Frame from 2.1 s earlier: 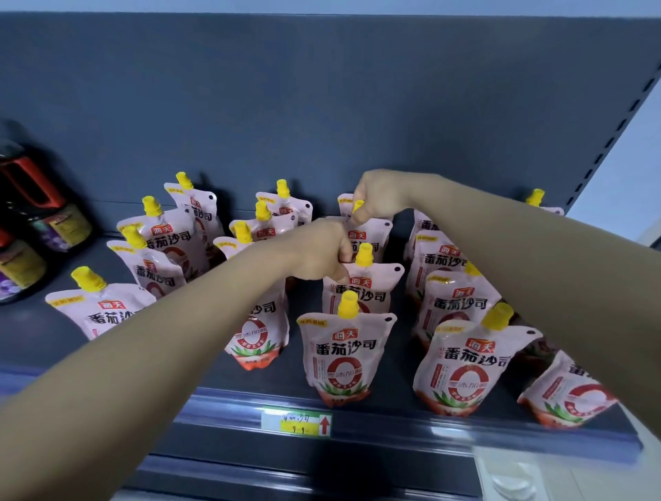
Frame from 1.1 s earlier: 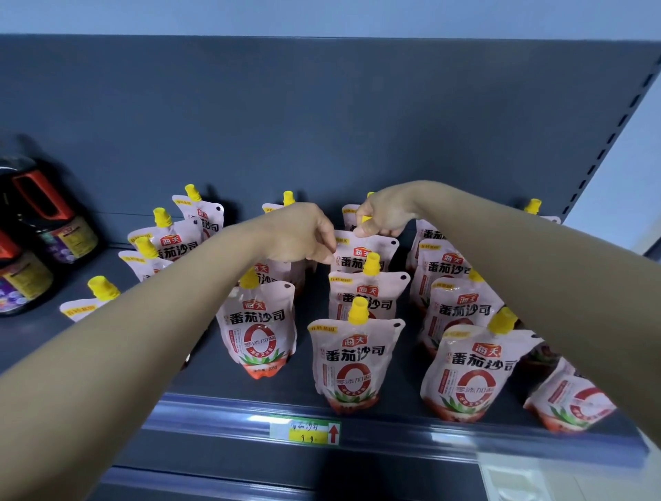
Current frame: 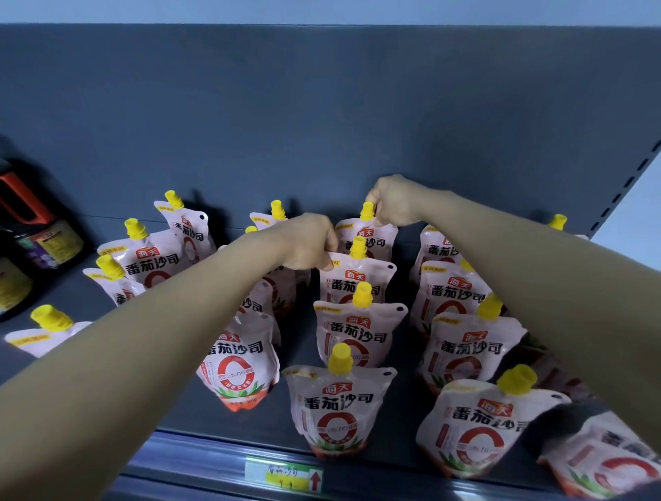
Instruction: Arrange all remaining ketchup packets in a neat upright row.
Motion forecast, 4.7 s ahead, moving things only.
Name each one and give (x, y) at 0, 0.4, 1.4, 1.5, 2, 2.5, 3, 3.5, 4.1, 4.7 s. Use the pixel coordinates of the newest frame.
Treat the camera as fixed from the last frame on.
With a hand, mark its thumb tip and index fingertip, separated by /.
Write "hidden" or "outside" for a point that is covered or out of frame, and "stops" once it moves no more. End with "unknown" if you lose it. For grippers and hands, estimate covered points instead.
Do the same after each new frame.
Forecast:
pink ketchup pouch with yellow cap: (238, 363) (238, 363) (238, 363) (238, 363) (231, 360) (209, 391) stops
pink ketchup pouch with yellow cap: (256, 303) (256, 303) (256, 303) (256, 303) (206, 304) (194, 315) (219, 318) (218, 315) (230, 312) (233, 313)
pink ketchup pouch with yellow cap: (279, 284) (279, 284) (279, 284) (279, 284) (279, 284) (279, 284) (279, 284) (268, 264) (259, 267) (232, 270)
left hand: (331, 264)/(326, 266) (343, 268)/(327, 270) (290, 232)/(297, 228) (262, 236)/(266, 233) (214, 342)/(181, 338) (193, 365)/(188, 350) (150, 307)/(180, 321) (219, 297)/(191, 297) (217, 301)/(186, 302) (209, 241)/(208, 244)
right hand: (378, 224)/(369, 219) (382, 221)/(378, 218) (356, 196)/(342, 205) (326, 207)/(312, 215) (256, 290)/(263, 281) (249, 288)/(256, 296) (256, 296)/(268, 293) (262, 254)/(274, 249) (254, 257)/(272, 256) (285, 204)/(286, 204)

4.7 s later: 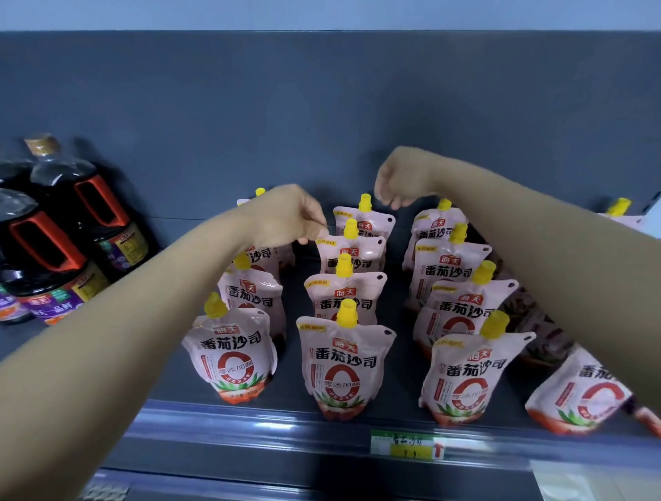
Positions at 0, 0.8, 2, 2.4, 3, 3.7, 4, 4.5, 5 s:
pink ketchup pouch with yellow cap: (365, 226) (353, 226) (347, 228) stops
pink ketchup pouch with yellow cap: (233, 354) (233, 354) (233, 354) (233, 354) (240, 348) (226, 362) (221, 363) stops
pink ketchup pouch with yellow cap: (251, 294) (251, 294) (251, 294) (251, 294) (237, 290) (219, 302) (218, 303) (230, 301) (222, 300)
left hand: (329, 231)/(324, 235) (328, 246)/(332, 244) (326, 236)/(334, 230) (228, 223)/(245, 221) (198, 343)/(215, 332) (198, 336)/(190, 341) (172, 274)/(190, 270) (227, 289)/(204, 288) (223, 283)/(217, 288)
right hand: (383, 196)/(378, 197) (358, 219)/(374, 210) (382, 193)/(378, 194) (293, 228)/(289, 227) (247, 282)/(256, 270) (237, 292)/(244, 281) (256, 223)/(253, 221) (242, 247)/(263, 238) (249, 246)/(260, 242)

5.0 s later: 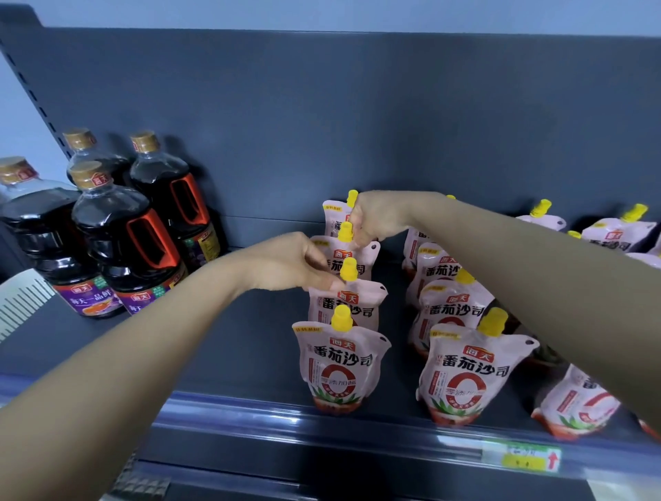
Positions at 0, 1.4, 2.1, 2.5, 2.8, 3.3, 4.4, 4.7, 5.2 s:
left hand: (345, 286)/(332, 290) (329, 250)/(321, 256) (333, 254)/(330, 257) (336, 249)/(328, 253) (325, 243)/(326, 237) (280, 310)/(322, 303) (322, 322)/(332, 317) (382, 305)/(396, 304) (463, 337)/(458, 336)
right hand: (352, 248)/(361, 244) (349, 206)/(348, 201) (347, 206)/(352, 206) (347, 207)/(351, 207) (355, 192)/(357, 178) (358, 248)/(340, 251) (406, 246)/(397, 245) (471, 323)/(466, 304) (606, 342)/(588, 333)

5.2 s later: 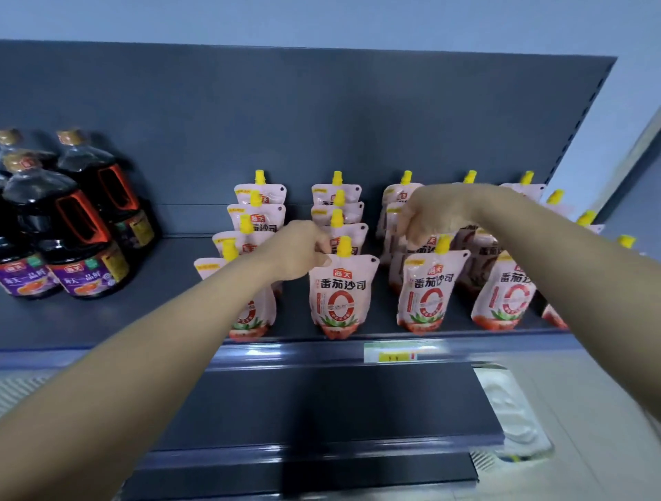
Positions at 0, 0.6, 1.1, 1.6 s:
left hand: (329, 259)/(328, 261) (325, 265)/(328, 267) (335, 251)/(339, 246) (439, 254)/(438, 241)
right hand: (411, 246)/(407, 245) (442, 263)/(430, 252) (466, 232)/(456, 228) (526, 256)/(521, 255)

